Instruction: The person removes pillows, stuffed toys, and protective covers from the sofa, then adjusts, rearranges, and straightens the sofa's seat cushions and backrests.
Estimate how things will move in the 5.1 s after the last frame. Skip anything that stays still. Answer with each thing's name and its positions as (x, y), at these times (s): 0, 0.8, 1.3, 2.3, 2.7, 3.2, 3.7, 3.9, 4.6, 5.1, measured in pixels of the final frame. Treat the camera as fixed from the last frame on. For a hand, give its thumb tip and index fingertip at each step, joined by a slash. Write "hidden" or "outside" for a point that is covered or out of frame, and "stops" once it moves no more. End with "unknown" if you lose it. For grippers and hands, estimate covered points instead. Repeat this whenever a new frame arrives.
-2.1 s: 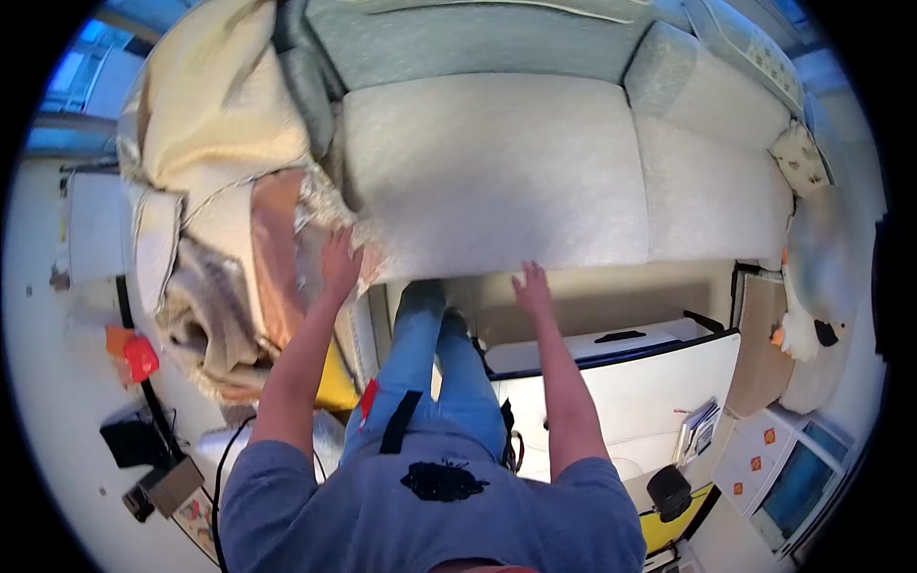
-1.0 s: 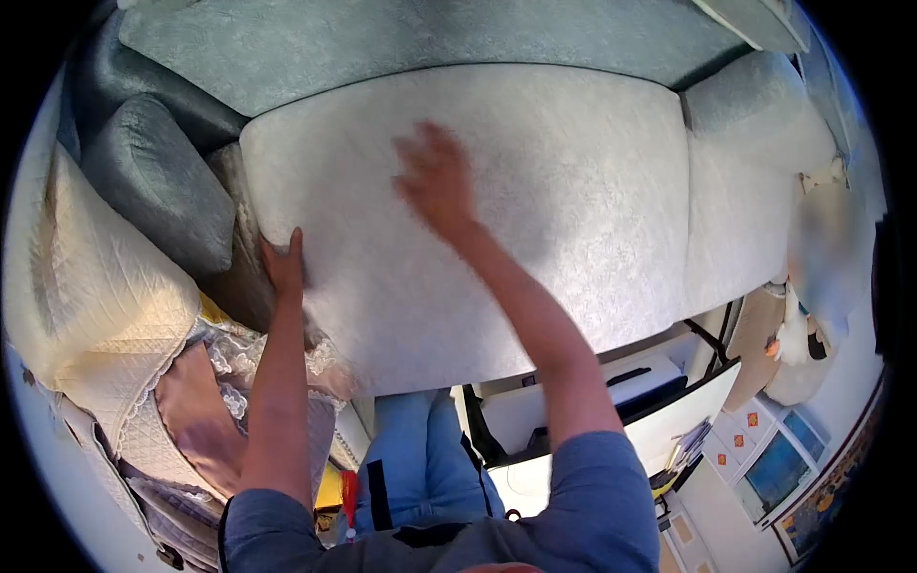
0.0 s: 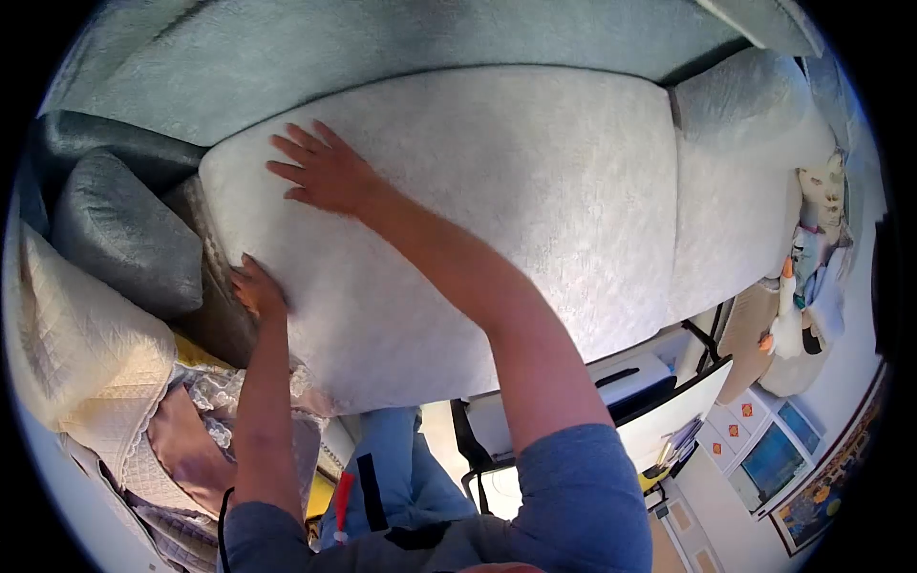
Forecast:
left hand: (247, 256)/(230, 271) (452, 275)/(449, 239) (326, 308)/(305, 288) (283, 281)/(252, 268) (353, 253)/(317, 214) (351, 254)/(315, 214) (468, 297)/(469, 245) (489, 301)/(478, 247) (778, 62)/(739, 23) (803, 137)/(784, 122)
right hand: (293, 194)/(277, 161) (607, 316)/(631, 323) (607, 314)/(634, 316) (619, 339)/(631, 333) (422, 206)/(426, 170) (634, 329)/(645, 331) (577, 263)/(593, 232) (647, 332)/(657, 326) (651, 390)/(648, 381) (684, 342)/(678, 331)

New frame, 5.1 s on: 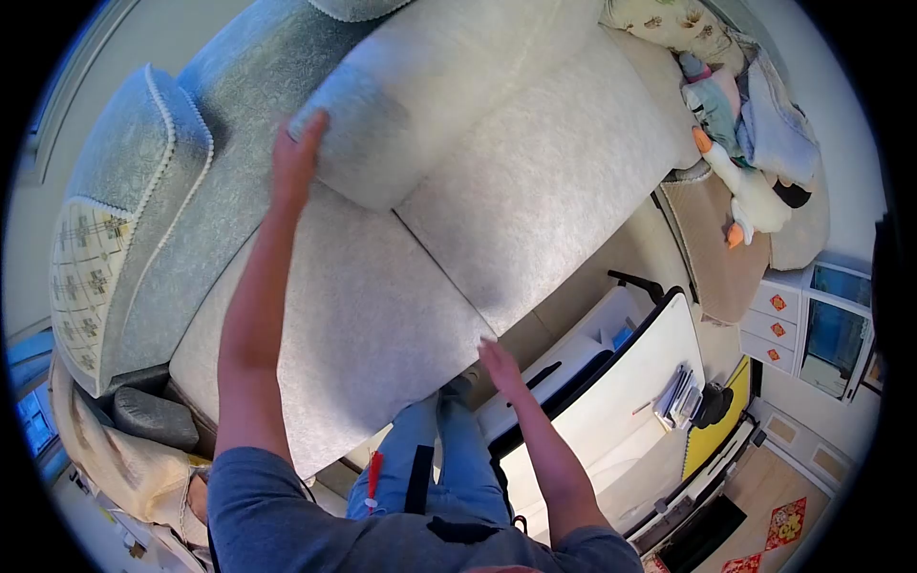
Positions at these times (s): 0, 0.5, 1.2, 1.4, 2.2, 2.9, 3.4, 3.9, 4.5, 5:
thick two-tone back cushion: (437, 86) (532, 137) (591, 287) (573, 391) (446, 374) (539, 486) (464, 354) (516, 223) (513, 237) (515, 245)
left hand: (321, 115)/(319, 119) (524, 255)/(499, 263) (659, 553)/outside unknown
right hand: (483, 351)/(484, 339) (577, 238)/(562, 213) (656, 488)/(659, 436) outside/(715, 534) (594, 414)/(613, 388) (523, 400)/(508, 394) (596, 383)/(580, 359) (579, 306)/(581, 293) (593, 254)/(584, 262) (630, 215)/(610, 218)

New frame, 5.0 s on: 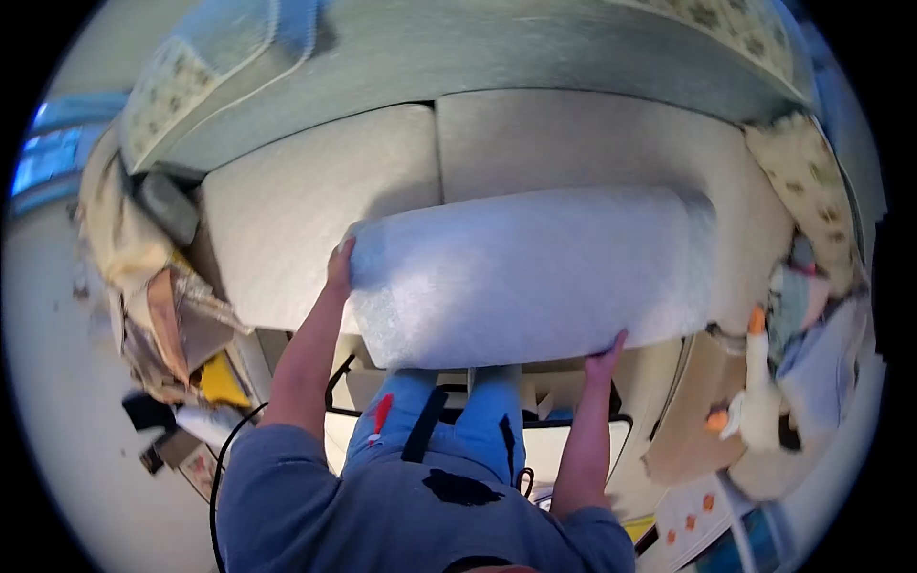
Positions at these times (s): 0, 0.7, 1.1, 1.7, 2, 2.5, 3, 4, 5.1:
light gray seat cushion: (308, 208) (308, 208) (308, 208) (308, 208) (308, 208) (308, 208) (308, 208) (352, 242) (320, 258)
thick two-tone back cushion: (530, 275) (553, 252) (557, 261) (561, 261) (571, 234) (610, 111) (586, 99) (594, 93) (594, 93)
left hand: (352, 237)/(360, 236) (405, 201)/(386, 205) (398, 198)/(396, 199) (390, 195)/(399, 194) (398, 184)/(393, 166) (445, 80)/(411, 49) (466, 102)/(419, 55) (382, 332)/(390, 331) (355, 351)/(376, 335)
right hand: (627, 331)/(613, 319) (630, 261)/(661, 257) (589, 280)/(608, 262) (653, 333)/(642, 310) (656, 313)/(644, 302) (642, 161)/(670, 166) (657, 130)/(700, 137) (529, 227)/(543, 200) (378, 309)/(396, 268)

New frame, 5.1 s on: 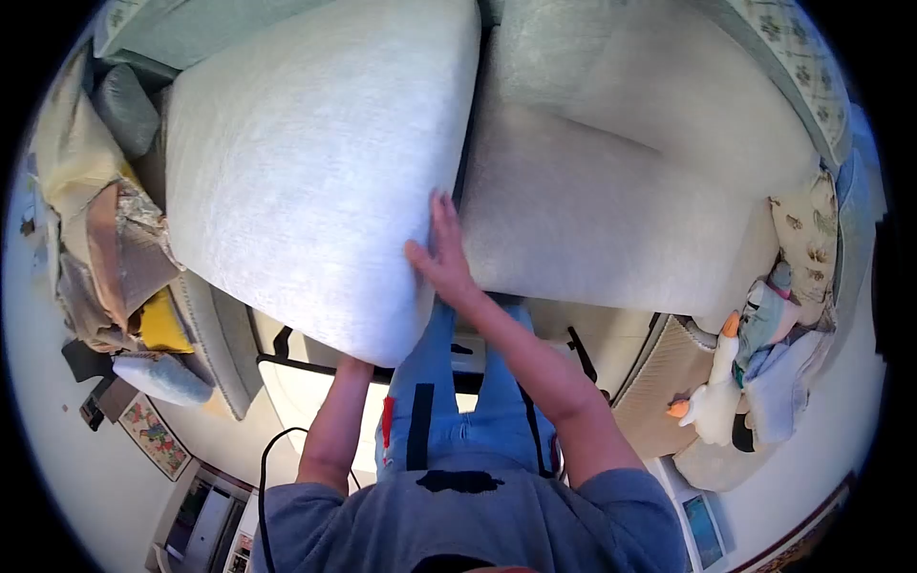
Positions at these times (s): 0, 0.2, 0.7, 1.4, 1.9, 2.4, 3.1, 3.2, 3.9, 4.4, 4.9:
light gray seat cushion: (322, 172) (282, 189) (173, 203) (227, 231) (268, 222) (298, 178) (284, 178) (295, 166) (310, 156) (299, 159) (302, 163)
left hand: (350, 298)/(375, 279) (267, 344)/(294, 305) (124, 413)/(129, 352) (202, 384)/(217, 338) (324, 331)/(338, 296) (316, 262)/(337, 251) outside outside/(238, 568) (258, 405)/(255, 385) (262, 342)/(260, 328) (295, 262)/(296, 271)
right hand: (408, 247)/(437, 197) (314, 352)/(317, 262) (180, 465)/(116, 387) (258, 391)/(240, 338) (418, 253)/(452, 207) (446, 235)/(449, 202) (458, 243)/(452, 220) (454, 230)/(458, 200) (429, 221)/(462, 187) (398, 283)/(383, 249) (417, 289)/(447, 273)

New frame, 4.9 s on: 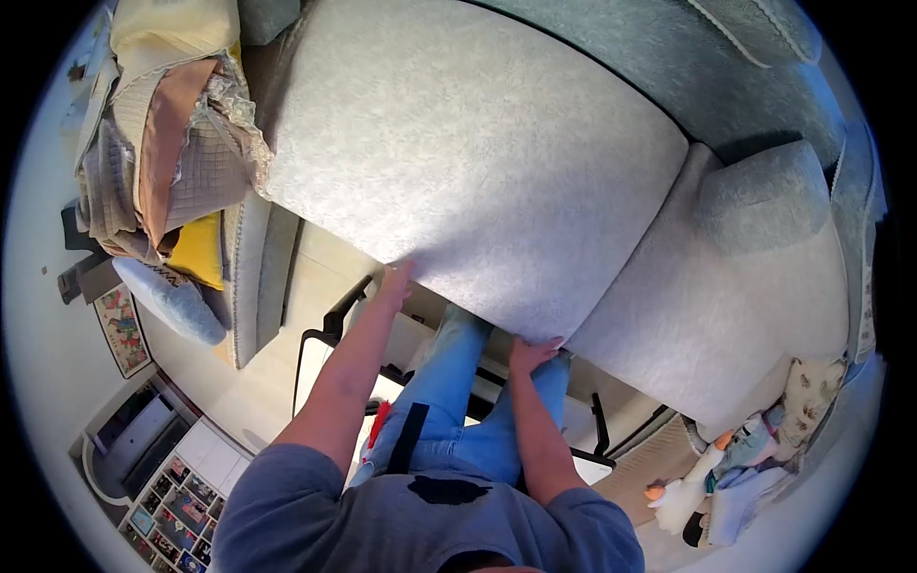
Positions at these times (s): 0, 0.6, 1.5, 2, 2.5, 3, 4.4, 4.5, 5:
light gray seat cushion: (466, 158) (471, 159) (386, 135) stops
back cushion with zigzag trim: (168, 299) (168, 299) (168, 299) (168, 299) (168, 299) (168, 299) (101, 318) (92, 321) (138, 269)
left hand: (413, 258)/(400, 263) (399, 251)/(411, 260) (433, 307)/(430, 279) (342, 440)/(335, 416) (322, 410)/(318, 397) (254, 375)/(260, 366) (172, 345)/(184, 338) (156, 333)/(169, 325) (146, 293)/(166, 291)
right hand: (527, 335)/(564, 334) (545, 336)/(556, 328) (568, 335)/(576, 319) (590, 349)/(593, 329) (544, 302)/(545, 284) (231, 268)/(232, 253) (89, 311)/(87, 307) (82, 316)/(79, 314) (110, 280)/(101, 266)

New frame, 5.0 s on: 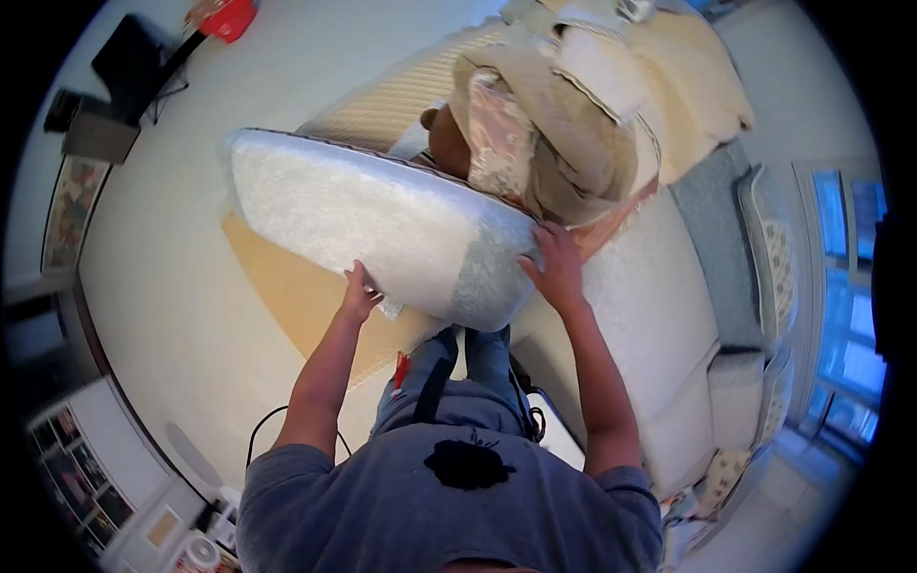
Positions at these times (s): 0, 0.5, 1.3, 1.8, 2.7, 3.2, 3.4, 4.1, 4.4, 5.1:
back cushion with zigzag trim: (380, 222) (381, 225) (409, 258) (735, 307) (751, 334) (717, 309) (726, 305) (719, 302) (740, 285) (712, 279)
right hand: (521, 258)/(535, 232) (414, 219)/(436, 177) (484, 376)/(516, 336) (711, 434)/(758, 416) (731, 425)/(754, 415) (718, 365)/(736, 358) (726, 351)/(740, 346) (739, 389)/(733, 394) (750, 335)/(749, 334) (723, 365)/(713, 374)

